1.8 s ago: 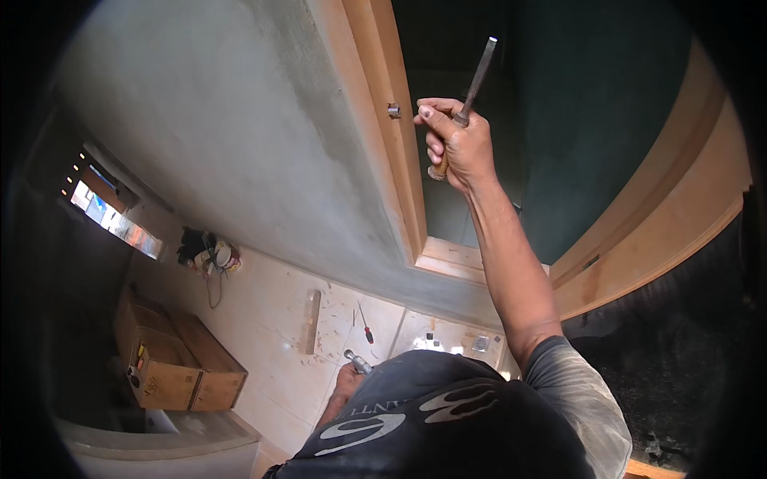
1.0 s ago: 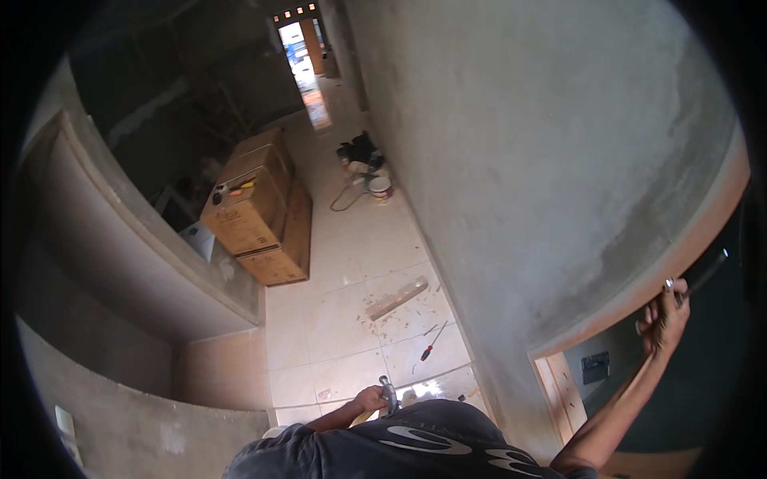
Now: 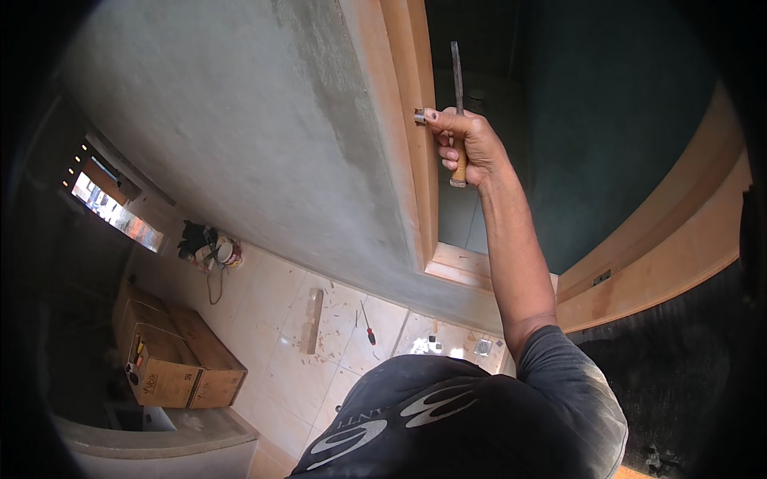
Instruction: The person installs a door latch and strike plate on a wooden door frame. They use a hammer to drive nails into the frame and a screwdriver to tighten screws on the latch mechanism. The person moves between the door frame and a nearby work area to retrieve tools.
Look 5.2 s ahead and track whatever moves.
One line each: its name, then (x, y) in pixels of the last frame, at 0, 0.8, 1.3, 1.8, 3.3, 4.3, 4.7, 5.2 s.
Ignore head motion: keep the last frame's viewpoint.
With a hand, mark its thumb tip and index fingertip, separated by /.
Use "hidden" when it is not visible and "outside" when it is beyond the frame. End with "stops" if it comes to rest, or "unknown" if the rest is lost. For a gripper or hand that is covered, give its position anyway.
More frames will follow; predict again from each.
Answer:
wooden-handled chisel: (459, 117) (464, 118) (467, 115) (461, 114) (523, 278) stops
claw hammer: hidden hidden hidden hidden hidden (477, 248) (476, 183) (463, 169)
right hand: (430, 114)/(447, 129) (431, 113)/(443, 124) (435, 111)/(429, 114) (436, 104)/(429, 111) (521, 285)/(526, 276) (455, 266)/(460, 234) (468, 191)/(469, 171) (455, 173)/(457, 154)

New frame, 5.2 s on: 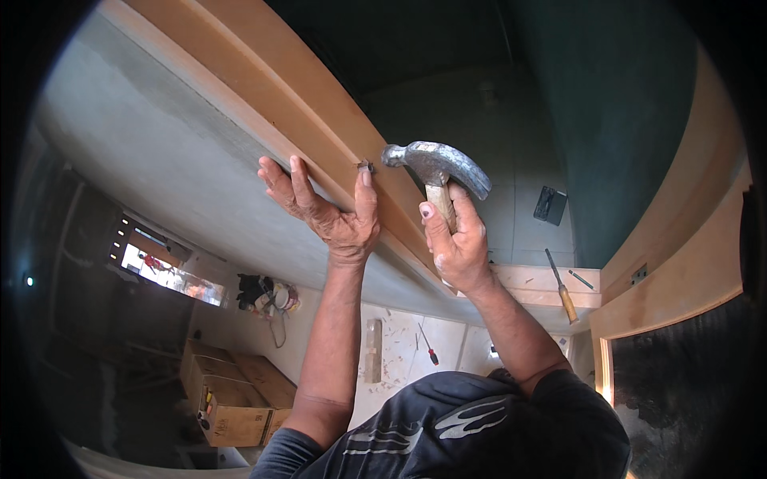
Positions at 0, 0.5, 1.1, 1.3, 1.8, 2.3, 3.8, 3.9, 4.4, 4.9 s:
claw hammer: (439, 199) (428, 203) (428, 202) (417, 204) (417, 205) (445, 202) (566, 329) (564, 337) (575, 363) (574, 386)
left hand: (362, 175)/(293, 158) (350, 180)/(278, 163) (347, 180)/(281, 163) (349, 180)/(283, 164) (350, 180)/(285, 164) (350, 179)/(284, 162) (488, 338)/(489, 326) (503, 325)/(505, 312) (516, 345)/(519, 335) (522, 291)/(523, 285)
right hand: (427, 208)/(430, 183) (418, 214)/(423, 184) (412, 211)/(417, 184) (404, 213)/(409, 185) (408, 211)/(413, 181) (430, 211)/(433, 184) (559, 329)/(561, 312) (557, 341)/(559, 324) (562, 376)/(569, 357) (561, 390)/(576, 371)

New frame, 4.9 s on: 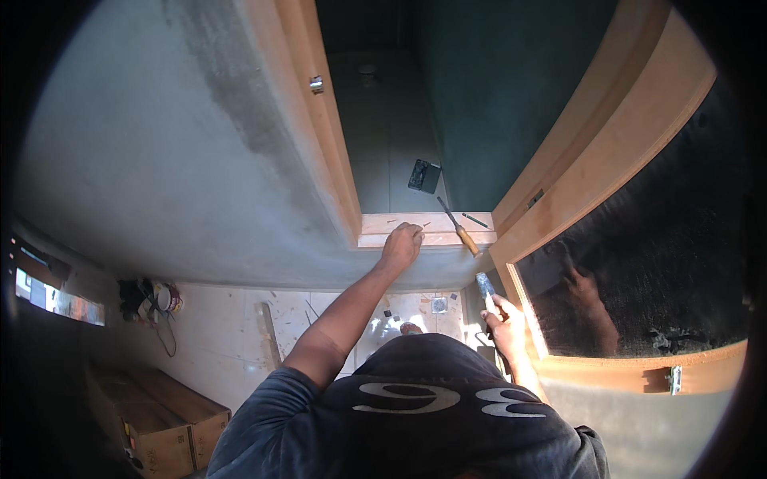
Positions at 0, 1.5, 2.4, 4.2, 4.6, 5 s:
wooden-handled chisel: (459, 228) (459, 228) (457, 226) (436, 227) (437, 226) (414, 227)
claw hammer: (493, 311) (398, 229) (400, 235) (400, 235) (404, 236) (394, 233)
left hand: (420, 236)/(420, 232) (333, 335)/(335, 337) (336, 313)/(339, 312) (297, 402)/(298, 403) (333, 424)/(334, 424) (359, 414)/(362, 412)
right hand: (484, 314)/(491, 297) (403, 236)/(395, 222) (463, 230)/(469, 229) (444, 229)/(442, 225) (446, 229)/(443, 222) (414, 250)/(421, 230)

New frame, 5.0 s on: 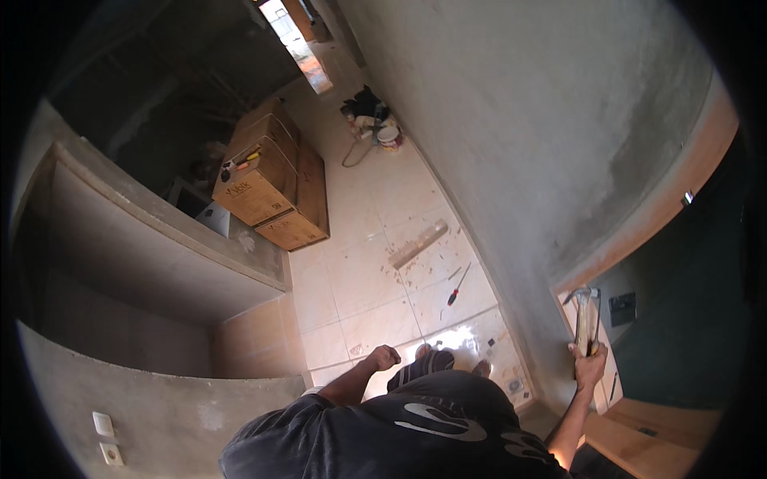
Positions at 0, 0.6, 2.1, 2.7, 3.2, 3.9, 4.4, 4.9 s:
wooden-handled chisel: (596, 339) (578, 339) (250, 145) (240, 141) stops
claw hammer: (584, 323) (584, 328) (259, 152) (250, 149) (253, 154) stops
left hand: (394, 360)/(397, 362) (347, 356)/(349, 358) (278, 316)/(281, 317) (245, 276)/(247, 278) (252, 271)/(254, 275) (246, 259)/(248, 264) (243, 248)/(243, 251) (255, 247)/(255, 249)
right hand: (575, 348)/(593, 345) (568, 339)/(573, 348) (263, 157)/(270, 152) (251, 150)/(255, 144) (256, 141)/(259, 139) (259, 146)/(262, 142) (305, 161)/(312, 160) (346, 347)/(347, 354)

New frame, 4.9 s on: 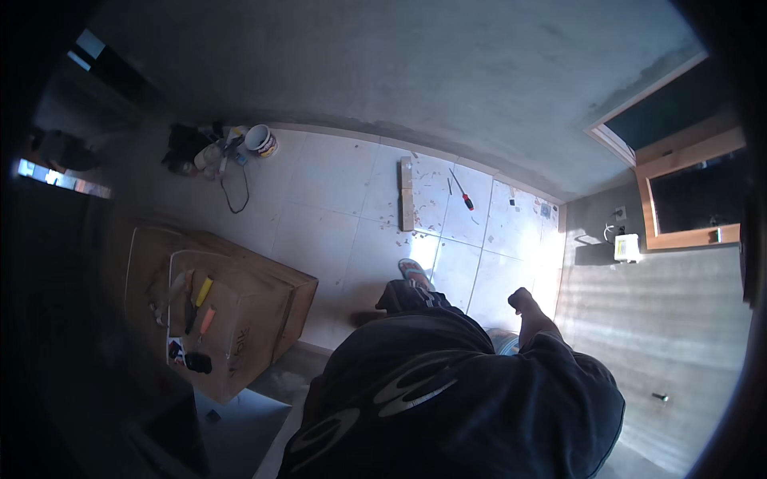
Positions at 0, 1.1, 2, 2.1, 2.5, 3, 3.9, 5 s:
red and black screwdriver: (464, 194) (464, 194) (464, 194) (464, 194) (464, 194) (464, 197) (478, 270) (616, 187)
thin dark drill bit: (449, 187) (449, 187) (512, 346) (518, 375) hidden hidden hidden hidden
left hand: (330, 366)/(328, 369) (453, 284)/(452, 286) (431, 277)/(429, 279) (430, 281)/(428, 283) (434, 287)/(432, 288) (438, 294)/(436, 294) (441, 289)/(435, 291) (599, 118)/(600, 123)
right hand: (510, 299)/(512, 302) (469, 200)/(474, 198) (508, 343)/(508, 350) (512, 370)/(514, 374) (504, 373)/(503, 378) (470, 212)/(478, 204) (479, 278)/(481, 277) (632, 198)/(630, 186)

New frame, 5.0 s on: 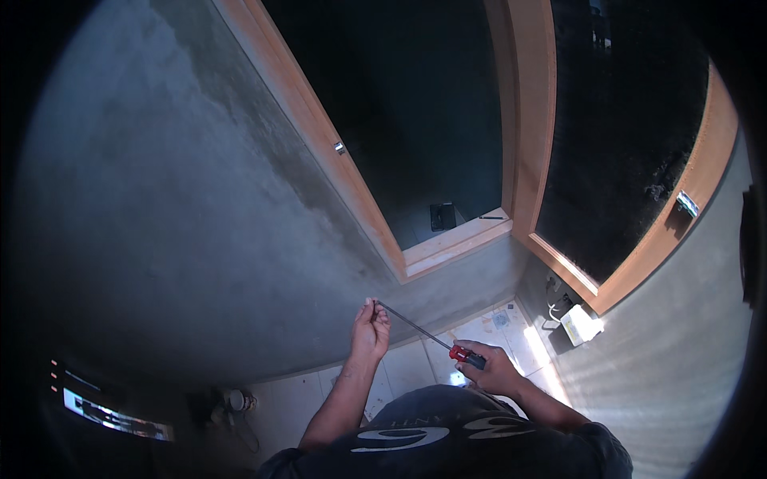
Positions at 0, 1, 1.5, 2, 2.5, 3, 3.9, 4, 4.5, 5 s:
red and black screwdriver: (453, 350) (487, 322) (455, 251) (430, 234) (428, 228) (431, 222) (419, 214) (425, 213) (413, 209) (422, 201)
small screw: (373, 299) (413, 245) (350, 158) (345, 156) (344, 156) (343, 155) (326, 159) (327, 158) (336, 159) (334, 159)
left hand: (366, 300)/(374, 301) (407, 242)/(415, 245) (353, 168)/(362, 158) (348, 164)/(354, 155) (346, 162)/(351, 154) (347, 164)/(352, 155) (356, 175)/(368, 167) (358, 174)/(370, 167) (357, 172)/(369, 167) (357, 167)/(370, 160)
right hand: (460, 367)/(457, 346) (492, 334)/(489, 313) (458, 271)/(460, 243) (429, 252)/(433, 229) (426, 244)/(431, 225) (423, 236)/(424, 212) (413, 235)/(409, 216) (416, 230)/(414, 215) (416, 248)/(419, 228) (428, 229)/(428, 202)

